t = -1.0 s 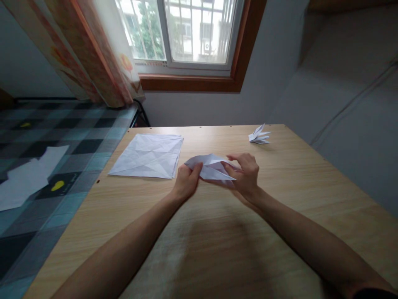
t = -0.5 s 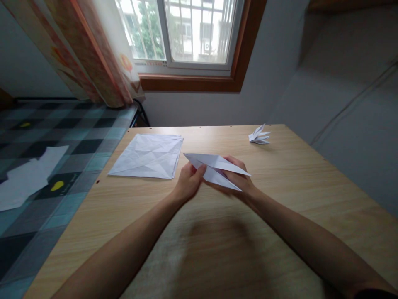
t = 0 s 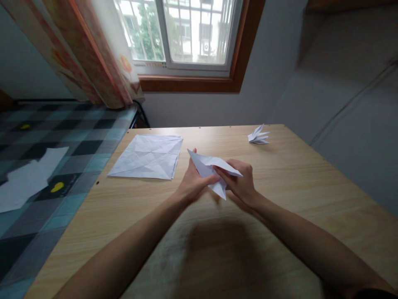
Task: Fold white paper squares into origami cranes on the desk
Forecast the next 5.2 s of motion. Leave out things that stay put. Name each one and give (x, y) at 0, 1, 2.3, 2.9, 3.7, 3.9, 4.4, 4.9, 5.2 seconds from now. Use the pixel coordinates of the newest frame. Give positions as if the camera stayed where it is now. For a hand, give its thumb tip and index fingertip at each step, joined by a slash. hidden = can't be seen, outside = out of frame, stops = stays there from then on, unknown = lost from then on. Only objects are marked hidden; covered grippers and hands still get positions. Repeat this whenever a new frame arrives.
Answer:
creased white origami paper: (213, 170) (228, 169) (229, 181) (227, 183) (227, 182) (228, 182) (173, 136) (151, 157) (148, 154)
right hand: (216, 167)/(224, 176) (219, 162)/(221, 166) (237, 162)/(237, 159) (211, 185)/(209, 164) (240, 174)/(236, 162) (241, 173)/(236, 163) (249, 162)/(242, 161) (246, 162)/(243, 157) (248, 151)/(254, 142)

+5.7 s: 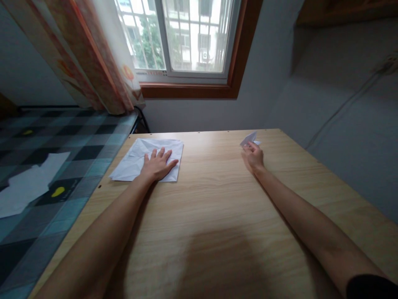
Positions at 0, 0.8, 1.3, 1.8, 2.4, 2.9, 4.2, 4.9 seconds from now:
white origami crane paper: (249, 141) (210, 165) (215, 169) (216, 168) (217, 169) (219, 167) (216, 174) (218, 173)
left hand: (176, 160)/(171, 151) (211, 176)/(205, 173) (215, 177)/(209, 173) (221, 180)/(215, 175) (220, 177)/(209, 179) (216, 177)/(210, 178) (216, 179)/(208, 168) (217, 178)/(217, 176)
right hand: (245, 145)/(246, 140) (215, 177)/(211, 174) (217, 175)/(216, 174) (212, 185)/(218, 174) (217, 177)/(220, 175) (220, 175)/(222, 173) (216, 177)/(221, 166) (221, 174)/(221, 174)

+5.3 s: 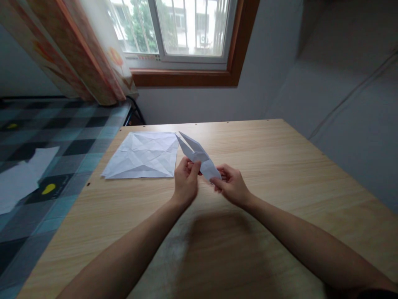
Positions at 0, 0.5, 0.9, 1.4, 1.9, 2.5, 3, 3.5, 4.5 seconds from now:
white origami crane paper: (201, 159) (202, 164) (211, 173) (218, 169) (212, 177) (213, 178) (213, 176) (213, 178) (197, 162)
left hand: (202, 161)/(198, 166) (201, 160)/(193, 156) (211, 169)/(204, 165) (219, 178)/(214, 174) (216, 178)/(214, 173) (208, 166)/(209, 174) (211, 170)/(202, 169) (208, 168)/(207, 171) (195, 160)/(186, 163)
right hand: (209, 179)/(211, 175) (217, 168)/(212, 170) (214, 173)/(217, 175) (213, 175)/(214, 166) (214, 178)/(218, 178) (215, 174)/(219, 175) (215, 172)/(220, 174) (216, 171)/(220, 171) (213, 175)/(215, 174)

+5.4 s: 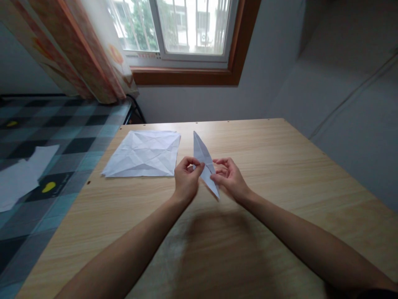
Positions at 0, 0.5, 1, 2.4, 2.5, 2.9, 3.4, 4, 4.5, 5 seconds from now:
white origami crane paper: (205, 164) (209, 166) (213, 172) (211, 174) (211, 173) (211, 177) (210, 174) stops
left hand: (204, 164)/(196, 166) (209, 167)/(202, 167) (211, 172)/(209, 171) (207, 174)/(203, 167) (209, 173)/(202, 160) (211, 170)/(207, 168) (197, 172)/(206, 177) (214, 181)/(209, 175) (201, 172)/(207, 169) (202, 170)/(203, 171)
right hand: (211, 177)/(218, 166) (212, 175)/(218, 163) (220, 172)/(219, 169) (217, 173)/(216, 160) (216, 174)/(216, 161) (221, 171)/(222, 172) (222, 174)/(219, 178) (225, 176)/(221, 177) (222, 173)/(224, 176) (221, 171)/(222, 164)

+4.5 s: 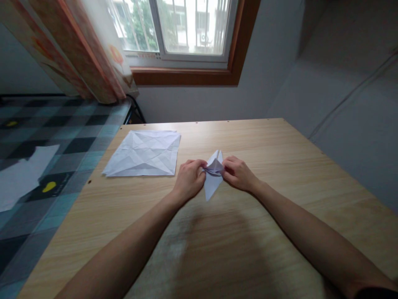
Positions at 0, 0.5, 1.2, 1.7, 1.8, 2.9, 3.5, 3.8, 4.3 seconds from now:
white origami crane paper: (213, 173) (213, 173) (216, 172) (216, 166) (216, 166) (217, 167) (228, 170) (222, 169) (220, 179)
left hand: (202, 172)/(208, 168) (203, 169)/(203, 170) (213, 173)/(213, 172) (208, 168)/(201, 151) (204, 170)/(204, 151) (208, 165)/(211, 166) (213, 172)/(218, 170) (206, 162)/(208, 164) (222, 178)/(209, 154)
right hand: (223, 172)/(225, 175) (222, 171)/(223, 163) (226, 163)/(225, 166) (218, 167)/(217, 170) (219, 166)/(220, 171) (216, 171)/(224, 161) (221, 172)/(232, 156) (229, 165)/(228, 162) (215, 175)/(219, 172)

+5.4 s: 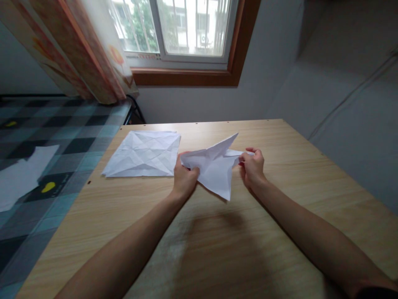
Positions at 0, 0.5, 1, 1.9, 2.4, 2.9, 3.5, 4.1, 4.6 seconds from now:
white origami crane paper: (213, 166) (213, 162) (212, 165) (217, 174) (219, 180) (174, 131) (148, 153) (146, 149) (146, 149)
left hand: (196, 170)/(192, 155) (190, 168)/(182, 147) (203, 177)/(211, 168) (217, 211)/(219, 175) (213, 215)/(218, 180) (154, 140)/(152, 144) (163, 155)/(154, 144) (124, 134)/(125, 129) (192, 219)/(191, 163)
right hand: (241, 156)/(248, 150) (246, 153)/(248, 151) (240, 159)/(233, 156) (235, 178)/(231, 157) (252, 181)/(248, 180) (258, 159)/(259, 155) (249, 164)/(249, 159) (258, 157)/(254, 156) (258, 207)/(246, 157)

